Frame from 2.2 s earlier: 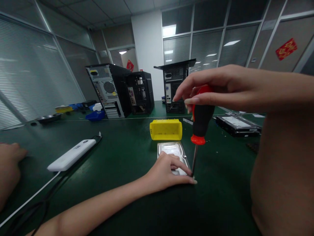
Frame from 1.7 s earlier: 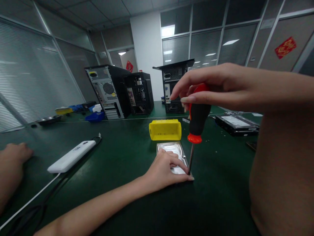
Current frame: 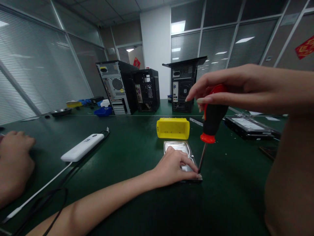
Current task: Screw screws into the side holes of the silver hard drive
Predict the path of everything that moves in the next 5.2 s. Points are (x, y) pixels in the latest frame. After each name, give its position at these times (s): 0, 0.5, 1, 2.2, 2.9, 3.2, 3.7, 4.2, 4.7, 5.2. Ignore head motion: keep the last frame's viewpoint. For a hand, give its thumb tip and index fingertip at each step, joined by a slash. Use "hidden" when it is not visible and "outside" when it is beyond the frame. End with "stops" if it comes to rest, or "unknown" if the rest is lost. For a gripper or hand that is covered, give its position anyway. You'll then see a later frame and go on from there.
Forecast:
red and black screwdriver: (210, 127) (208, 127) (209, 130) (205, 132) (206, 134) (206, 135) (207, 136) (207, 135) (204, 135) (203, 136)
left hand: (202, 178)/(197, 176) (200, 176)/(198, 173) (203, 188)/(200, 176) (208, 187)/(201, 179) (206, 186)/(203, 178) (207, 186)/(201, 176) (210, 187)/(200, 178) (209, 185)/(200, 179) (208, 186)/(199, 177) (211, 187)/(200, 178)
right hand: (206, 102)/(189, 104) (206, 102)/(189, 104) (203, 107)/(186, 106) (196, 111)/(181, 109) unknown

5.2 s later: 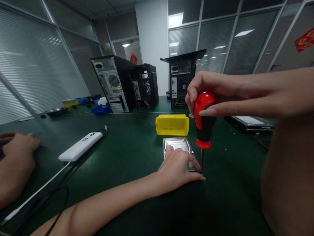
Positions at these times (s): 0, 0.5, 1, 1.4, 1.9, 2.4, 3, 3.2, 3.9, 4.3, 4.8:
red and black screwdriver: (204, 131) (203, 130) (203, 133) (206, 129) (213, 128) (221, 121) (212, 126) stops
left hand: (211, 182)/(200, 173) (209, 182)/(199, 172) (211, 182)/(199, 173) (207, 181)/(199, 174) stops
right hand: (207, 112)/(187, 107) (188, 114)/(185, 109) (190, 125)/(188, 120) (211, 106)/(190, 99) (216, 99)/(194, 97) (221, 92)/(208, 93) (212, 104)/(194, 103) (212, 103)/(194, 103) (210, 102)/(193, 105) (210, 103)/(191, 103) (207, 103)/(191, 102)

